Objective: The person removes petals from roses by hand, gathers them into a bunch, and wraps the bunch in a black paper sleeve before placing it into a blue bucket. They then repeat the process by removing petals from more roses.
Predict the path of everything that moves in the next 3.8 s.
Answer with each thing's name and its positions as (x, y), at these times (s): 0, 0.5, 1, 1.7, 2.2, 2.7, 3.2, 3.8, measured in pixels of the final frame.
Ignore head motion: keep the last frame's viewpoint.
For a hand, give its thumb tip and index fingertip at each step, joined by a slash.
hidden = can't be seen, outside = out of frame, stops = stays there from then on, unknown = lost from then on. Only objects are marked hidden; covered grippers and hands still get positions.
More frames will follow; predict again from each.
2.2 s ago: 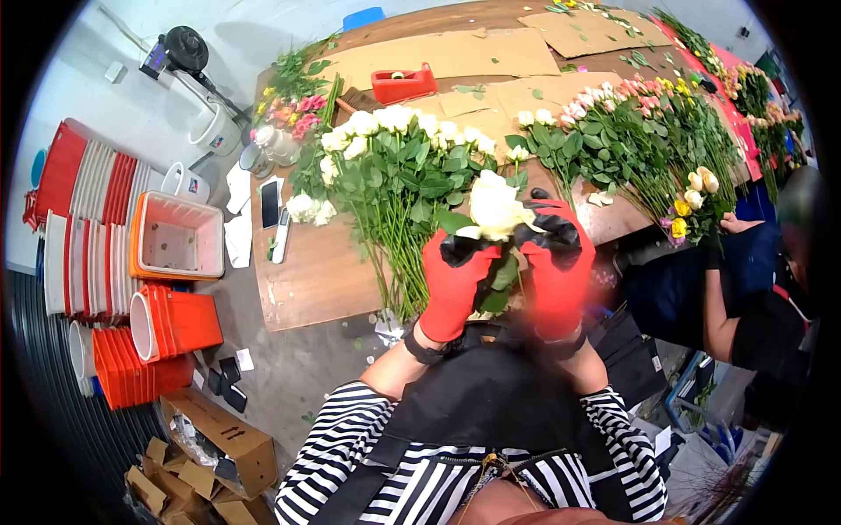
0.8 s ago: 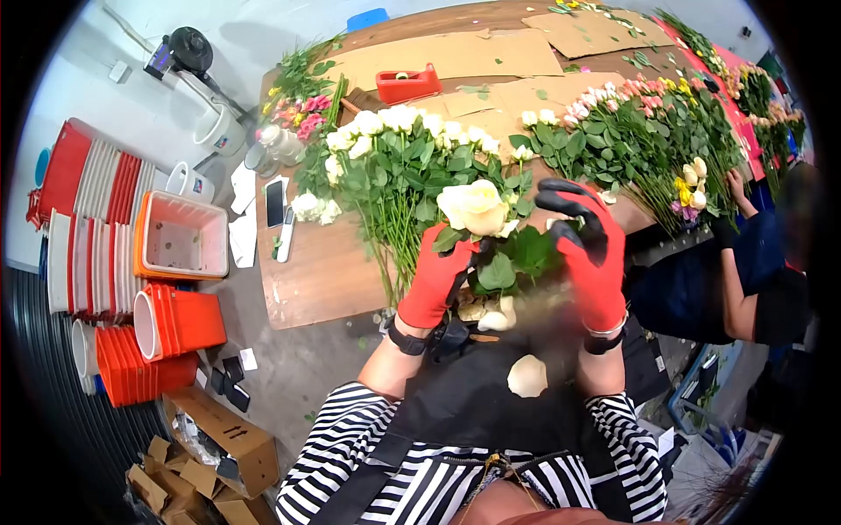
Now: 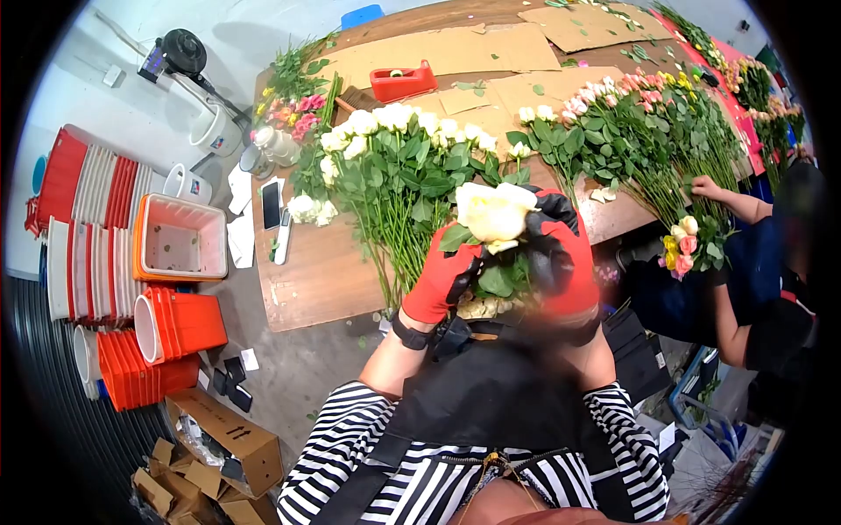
white rose: (494, 214) (486, 221) (479, 219) (354, 158) (505, 131) (520, 149) stops
white rose: hidden hidden hidden hidden hidden hidden (457, 84) (434, 182)
left hand: (481, 251)/(484, 234) (471, 249)/(467, 220) (477, 252)/(483, 230) (381, 195)/(388, 171) (440, 234)/(428, 220) (443, 248)/(434, 245) (439, 253)/(432, 223) (426, 226)/(425, 198)
right hand: (535, 226)/(535, 199) (573, 243)/(567, 216) (509, 247)/(513, 218) (509, 304)/(506, 258) (535, 250)/(543, 240) (502, 243)/(507, 228) (468, 236)/(472, 210) (498, 262)/(505, 216)

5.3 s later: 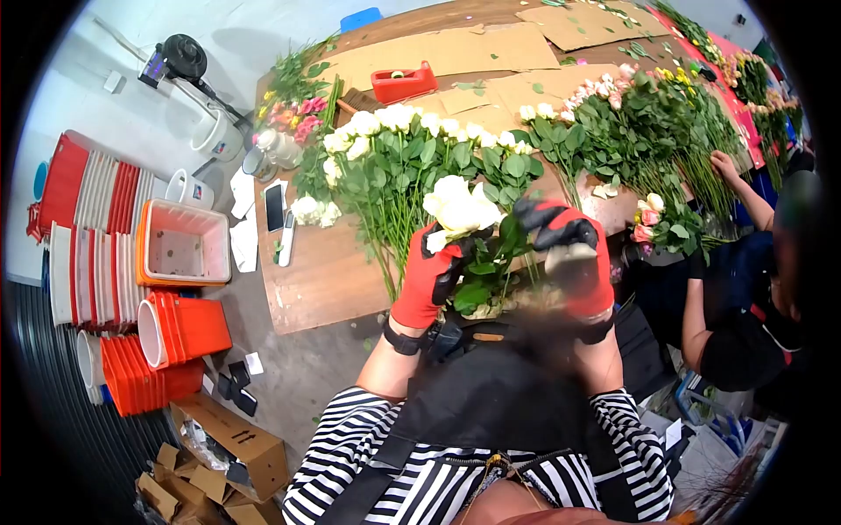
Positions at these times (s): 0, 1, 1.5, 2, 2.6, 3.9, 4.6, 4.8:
white rose: (460, 209) (490, 213) (474, 195) (462, 189) (479, 200) (393, 183) (466, 154) (457, 146)
pair of white roses: (552, 143) (552, 143) (552, 143) (552, 143) (552, 143) (555, 144) (651, 100) (650, 125)
left hand: (462, 240)/(472, 219) (481, 253)/(462, 220) (480, 235)/(456, 212) (477, 223)/(455, 211) (483, 230)/(467, 213) (394, 215)/(392, 202) (461, 186)/(460, 174) (459, 181)/(453, 163)
right hand: (553, 243)/(542, 216) (512, 231)/(518, 198) (509, 223)/(523, 180) (525, 216)/(522, 186) (492, 234)/(508, 209) (580, 253)/(607, 241) (649, 204)/(657, 203) (643, 206)/(648, 211)

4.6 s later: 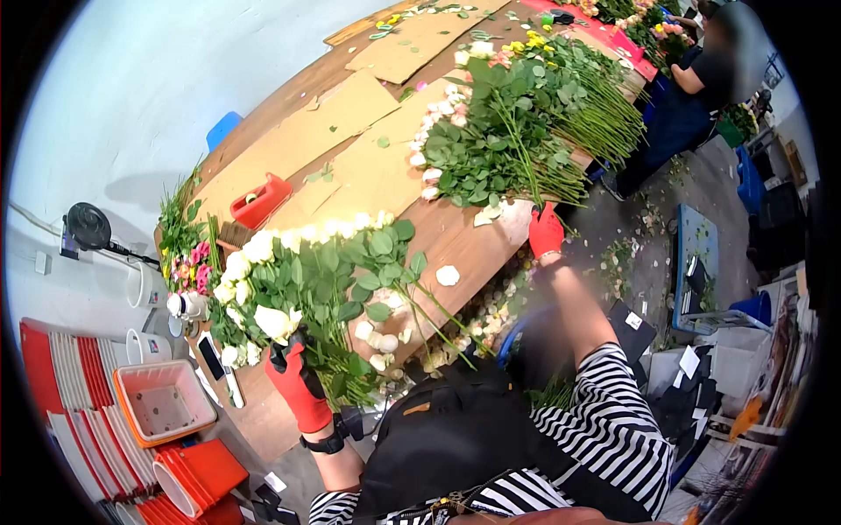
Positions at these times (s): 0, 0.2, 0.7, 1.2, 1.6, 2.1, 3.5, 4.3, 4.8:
white rose: (277, 324) (265, 323) (199, 282) (384, 211) (405, 208) (405, 208) (409, 148) (364, 224) (364, 224)
pair of white roses: (497, 94) (510, 118) stops
small bunch of white roses: (376, 260) (376, 260) (376, 260) (376, 260) (389, 253) (454, 145) (473, 156) stops
white rose: hidden hidden hidden hidden hidden hidden hidden (329, 236) (303, 170)
left hand: (294, 345)/(292, 331) (287, 347)/(279, 326) (262, 299)/(241, 276) (420, 335)/(408, 348) (451, 307)/(435, 314) (505, 249)/(491, 235) (453, 260)/(444, 247) (345, 356)/(334, 351) (342, 381)/(329, 370)
right hand: (534, 210)/(543, 204) (534, 209)/(542, 210) (431, 351)/(409, 310) (454, 292)/(454, 282) (463, 322)/(469, 311) (507, 249)/(517, 239) (486, 261)/(486, 252) (342, 331)/(347, 321) (340, 305)/(341, 289)

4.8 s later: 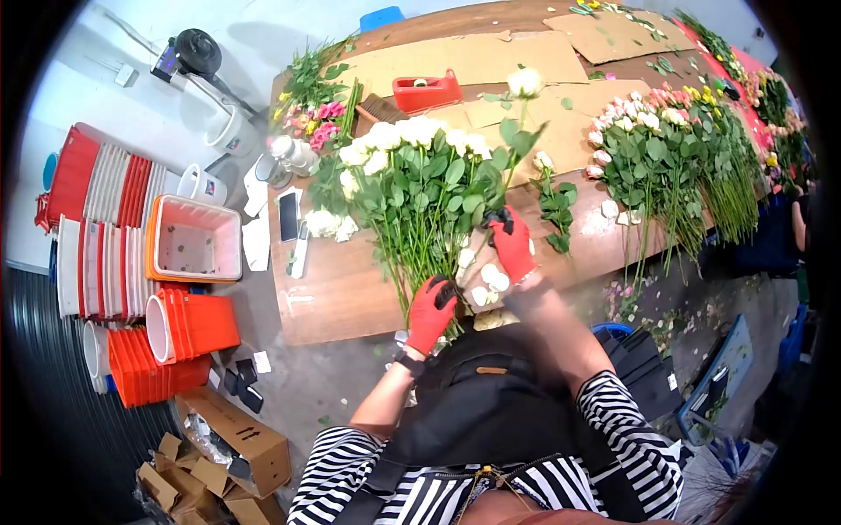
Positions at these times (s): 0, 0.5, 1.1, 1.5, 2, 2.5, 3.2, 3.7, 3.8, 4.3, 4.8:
white rose: (524, 84) (484, 179) (523, 243) (528, 248) (529, 245) (539, 258) (532, 260) (516, 237) (525, 244) (536, 255) (494, 224)
left hand: (452, 299)/(444, 282) (482, 231)/(491, 213) (524, 298)/(522, 272) (521, 305)/(506, 271) (526, 305)/(515, 278) (528, 299)/(521, 283) (532, 307)/(527, 274) (519, 294)/(523, 275) (524, 300)/(523, 276) (524, 299)/(513, 264) (492, 272)/(497, 249)
right hand: (492, 224)/(498, 209) (532, 315)/(533, 293) (558, 299)/(580, 267) (573, 327)/(600, 296) (613, 288)/(603, 262) (570, 311)/(589, 288) (569, 304)/(587, 277) (569, 357)/(579, 334) (581, 345)/(589, 319) (577, 292)/(581, 263) (559, 325)/(559, 307)

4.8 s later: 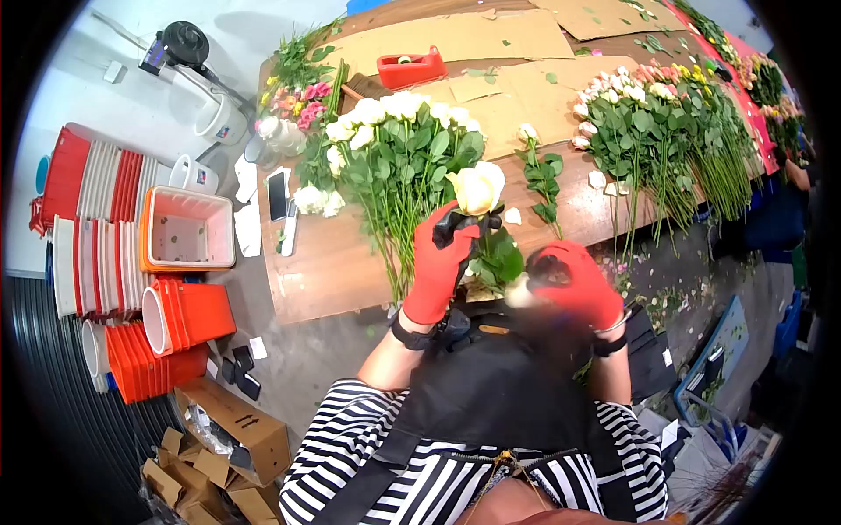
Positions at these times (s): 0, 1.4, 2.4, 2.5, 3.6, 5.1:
white rose: (477, 189) (419, 169) (542, 128) stops
white rose: hidden hidden hidden hidden (453, 178) (511, 221)
left hand: (469, 226)/(474, 205) (436, 208)/(441, 191) (409, 239)/(399, 239) (410, 237)/(403, 237) (469, 219)/(472, 205) (509, 258)/(499, 231)
right hand: (542, 284)/(542, 264) (538, 263)/(541, 230) (539, 230)/(551, 210) (520, 230)/(531, 210) (532, 271)/(537, 244) (542, 275)/(546, 248)

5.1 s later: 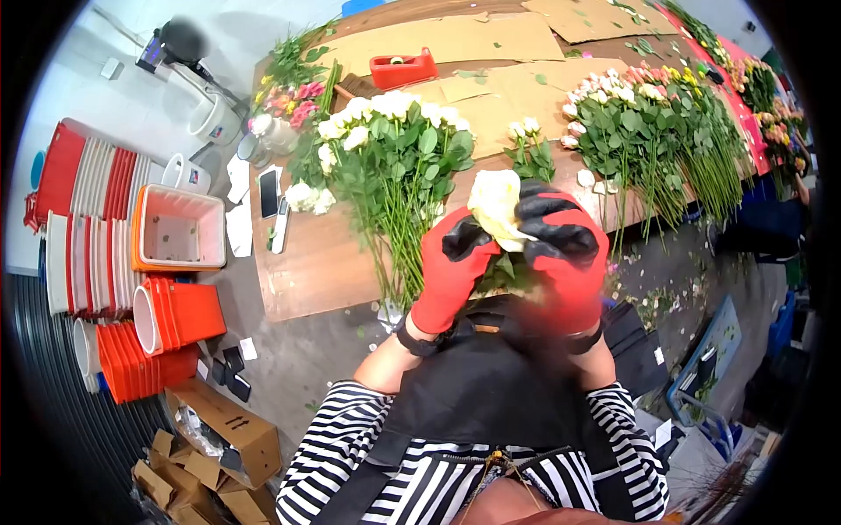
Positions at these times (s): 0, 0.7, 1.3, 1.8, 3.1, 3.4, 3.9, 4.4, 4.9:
white rose: (495, 206) (491, 196) (484, 197) (480, 187) (474, 210) (492, 232) (475, 209) (496, 212) (499, 193)
left hand: (495, 245)/(485, 218) (491, 234)/(474, 202) (482, 235)/(469, 209) (469, 232)/(467, 201) (462, 240)/(480, 219) (485, 251)/(502, 226) (459, 234)/(473, 210) (487, 239)/(490, 211) (490, 232)/(479, 205)
right hand: (526, 257)/(529, 229) (515, 227)/(531, 189) (502, 230)/(521, 188) (523, 297)/(537, 264) (582, 246)/(564, 217) (522, 235)/(515, 196) (612, 228)/(569, 219) (524, 222)/(529, 193) (577, 230)/(588, 193)

